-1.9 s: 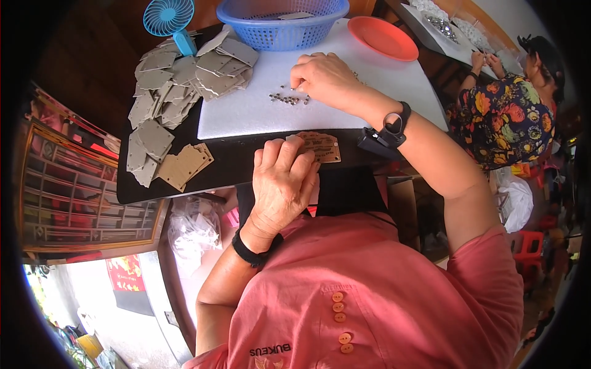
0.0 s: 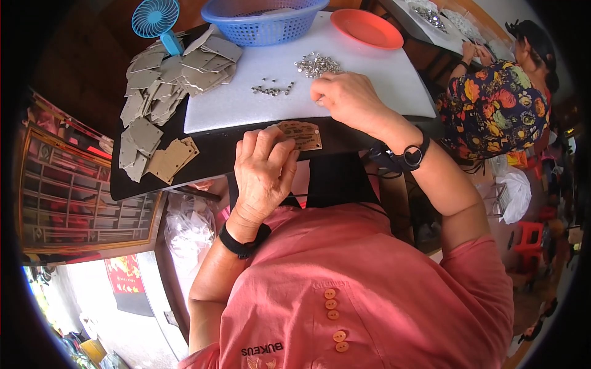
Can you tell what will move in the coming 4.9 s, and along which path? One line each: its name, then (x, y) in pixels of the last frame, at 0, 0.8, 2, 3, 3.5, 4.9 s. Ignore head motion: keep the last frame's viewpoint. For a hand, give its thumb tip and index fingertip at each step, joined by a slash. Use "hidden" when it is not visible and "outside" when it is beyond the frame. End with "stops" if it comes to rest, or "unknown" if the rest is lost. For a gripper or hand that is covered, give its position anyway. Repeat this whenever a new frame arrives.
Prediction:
tan printed tag with grey backing: (297, 136) (296, 136) (303, 139) (316, 141) (315, 139) (311, 140)
left hand: (291, 153)/(292, 143) (290, 153)/(291, 144) (294, 157)/(295, 147) (306, 169)/(312, 151) (303, 171)/(311, 150) (304, 162)/(305, 151)
right hand: (323, 97)/(322, 96) (327, 85)/(324, 86) (341, 103)/(336, 100) (321, 122)/(323, 120) (317, 123)/(324, 120) (308, 81)/(306, 80)

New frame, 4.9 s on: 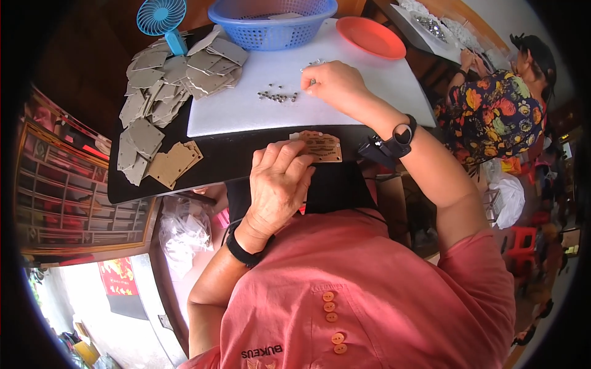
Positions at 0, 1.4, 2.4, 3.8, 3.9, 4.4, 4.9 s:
left hand: (309, 170)/(311, 158) (305, 175)/(311, 163) (303, 177)/(311, 162) (212, 50)/(214, 41) (209, 53)/(214, 42) (207, 72)/(212, 51) (212, 75)/(221, 53)
right hand: (313, 88)/(311, 86) (309, 130)/(310, 127) (309, 128)/(311, 127) (345, 134)/(348, 132) stops

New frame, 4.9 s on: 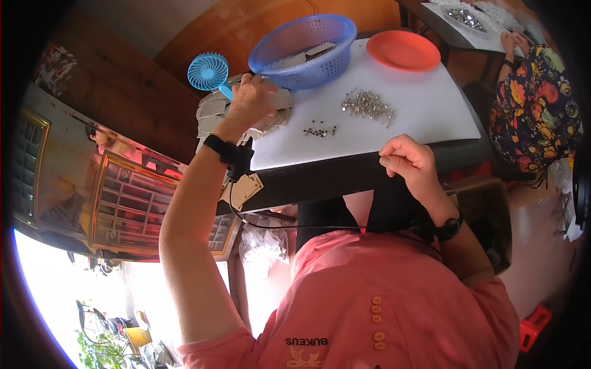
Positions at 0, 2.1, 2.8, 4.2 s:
grey scalloped card with holes: (268, 98) (357, 159) (357, 141) (354, 167)
tan printed tag with holes: (242, 191) (241, 187) (338, 154) (354, 154)
left hand: (270, 113)/(273, 93) (238, 198)/(231, 178) (325, 164)/(341, 161) (351, 177)/(345, 145)
right hand: (384, 160)/(387, 156) (369, 155)/(358, 140) (374, 146)/(365, 123) (371, 166)/(368, 149)

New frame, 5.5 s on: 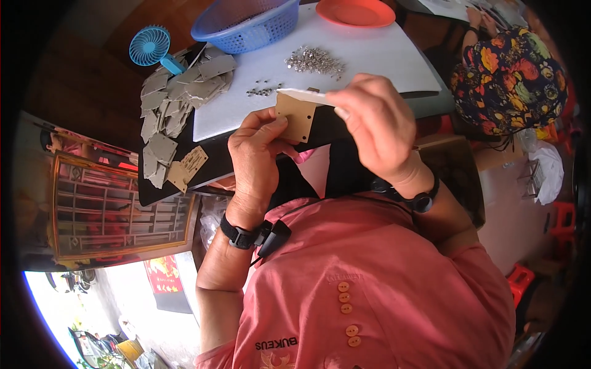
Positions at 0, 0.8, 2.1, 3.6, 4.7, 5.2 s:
grey scalloped card with holes: (307, 96) (290, 114) (293, 135) (296, 133) (300, 125) (297, 129)
tan printed tag with holes: (295, 117) (313, 103) (301, 125) hidden hidden hidden
left hand: (278, 119)/(282, 112) (282, 122)/(279, 110) (295, 139)/(292, 128) (302, 141)/(297, 134) (298, 125)/(292, 98) (298, 126)/(293, 105)
right hand: (349, 109)/(335, 96) (323, 129)/(324, 106) (321, 128)/(321, 118) (313, 128)/(314, 121) (330, 114)/(325, 126) (326, 122)/(323, 130)

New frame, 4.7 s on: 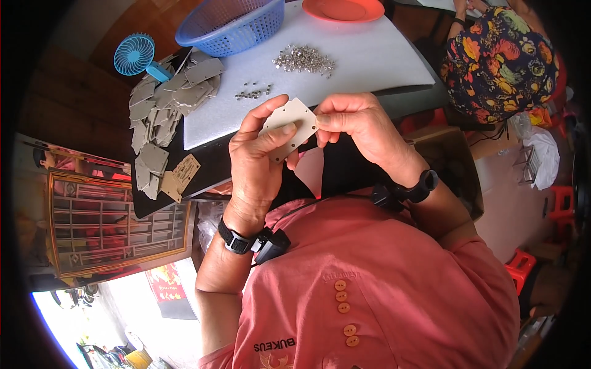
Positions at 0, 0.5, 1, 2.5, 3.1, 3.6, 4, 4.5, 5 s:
left hand: (288, 127)/(281, 99) (288, 128)/(282, 107) (288, 127)/(281, 109) (287, 127)/(281, 113) stops
right hand: (320, 114)/(316, 127) (316, 123)/(314, 131) (310, 129)/(310, 133) (333, 75)/(333, 73) (336, 76)/(336, 72) (349, 78)/(348, 75) (348, 80)/(344, 80) (339, 76)/(337, 76) (335, 83)/(332, 82)

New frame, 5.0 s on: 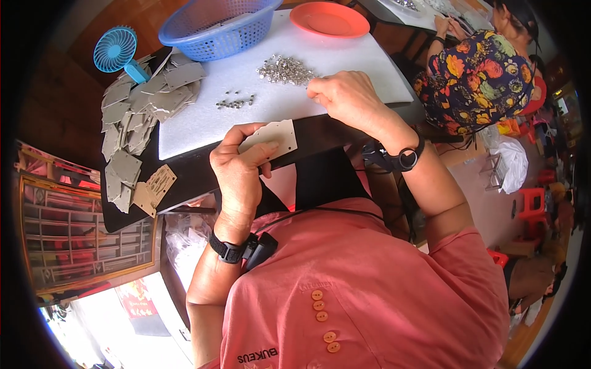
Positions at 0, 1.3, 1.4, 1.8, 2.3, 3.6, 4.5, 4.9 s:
grey scalloped card with holes: (269, 141) (270, 140) (270, 140) (270, 141) (269, 140) (329, 189) (312, 145) (280, 137)
left hand: (271, 143)/(267, 128) (270, 141)/(266, 126) (271, 140)/(266, 126) (273, 143)/(266, 127) (276, 142)/(270, 128) (320, 193)/(339, 180) (299, 153)/(295, 134) (269, 140)/(264, 124)
right hand: (319, 95)/(315, 95) (286, 123)/(288, 118) (285, 124)/(288, 120) (283, 128)/(287, 124) (284, 128)/(291, 125) (347, 180)/(354, 157) (327, 129)/(326, 126) (332, 81)/(330, 80)

